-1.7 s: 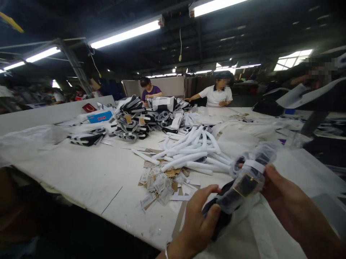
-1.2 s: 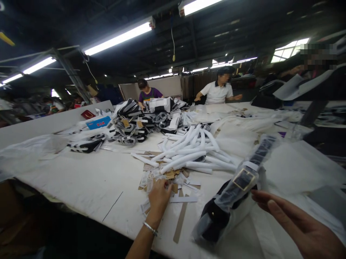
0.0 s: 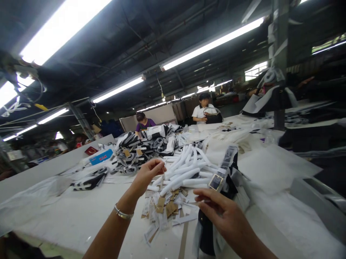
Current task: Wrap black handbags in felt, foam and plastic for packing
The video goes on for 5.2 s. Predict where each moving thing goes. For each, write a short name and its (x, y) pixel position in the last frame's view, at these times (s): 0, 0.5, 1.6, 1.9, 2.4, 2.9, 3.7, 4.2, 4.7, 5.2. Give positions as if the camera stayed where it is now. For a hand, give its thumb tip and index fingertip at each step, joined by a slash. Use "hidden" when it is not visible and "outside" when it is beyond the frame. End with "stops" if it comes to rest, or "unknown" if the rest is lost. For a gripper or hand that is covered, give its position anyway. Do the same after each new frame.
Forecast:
brown hang tag with string: (161, 204) (208, 212) (226, 207) (232, 208) (235, 203) (242, 203) (246, 200) (210, 233) (226, 232) (244, 230)
left hand: (165, 163)/(164, 167) (191, 166)/(189, 173) (201, 186)/(209, 189) (223, 206)/(221, 199) (234, 216)/(234, 214) (237, 216)/(236, 216) (215, 196)/(211, 199) (219, 191)/(211, 193) (212, 191)/(206, 193) (211, 190)/(207, 193)
right hand: (198, 202)/(193, 193) (197, 194)/(194, 186) (235, 205)/(222, 200) (240, 207)/(230, 197) (245, 215)/(233, 209) (250, 216)/(237, 205) (269, 223)/(254, 209) (246, 235)/(236, 211) (226, 221)/(222, 212) (244, 216)/(235, 202)

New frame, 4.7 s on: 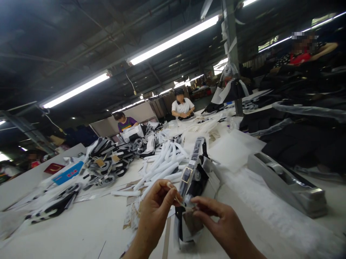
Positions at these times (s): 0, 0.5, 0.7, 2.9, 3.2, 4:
brown hang tag with string: (192, 223) (206, 216) (204, 222) (195, 199) (192, 193) (195, 207)
right hand: (194, 211)/(191, 203) (207, 202)/(199, 191) (207, 203)/(204, 187) (190, 191)/(189, 199) (190, 188)/(185, 189) (193, 206)/(193, 203)

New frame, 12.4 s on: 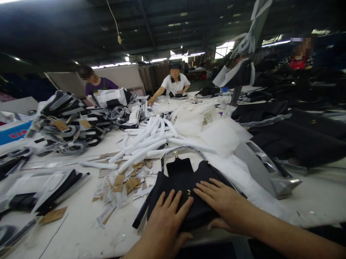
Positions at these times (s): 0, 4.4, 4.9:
left hand: (184, 228)/(191, 197) (185, 231)/(191, 217) unknown
right hand: (209, 219)/(193, 191) (184, 209)/(181, 187) (188, 208)/(184, 186)

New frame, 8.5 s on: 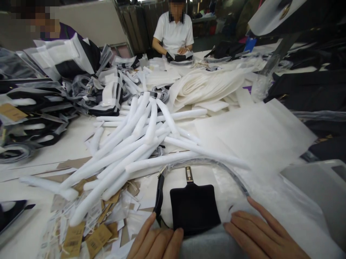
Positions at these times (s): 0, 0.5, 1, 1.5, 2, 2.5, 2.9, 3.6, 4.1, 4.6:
black handbag with gold clasp: (197, 234) (197, 234) (197, 234) (197, 234) (197, 234) (197, 234) (201, 222) (201, 243) (200, 245) (197, 238)
thin white felt sheet: (205, 246) (205, 241) (205, 252) outside outside outside outside stops
right hand: outside/(227, 233) (225, 222)/(206, 214) outside/(214, 245) outside/(214, 253) (237, 220)/(231, 212) outside/(199, 252) (205, 227)/(196, 195) outside outside outside

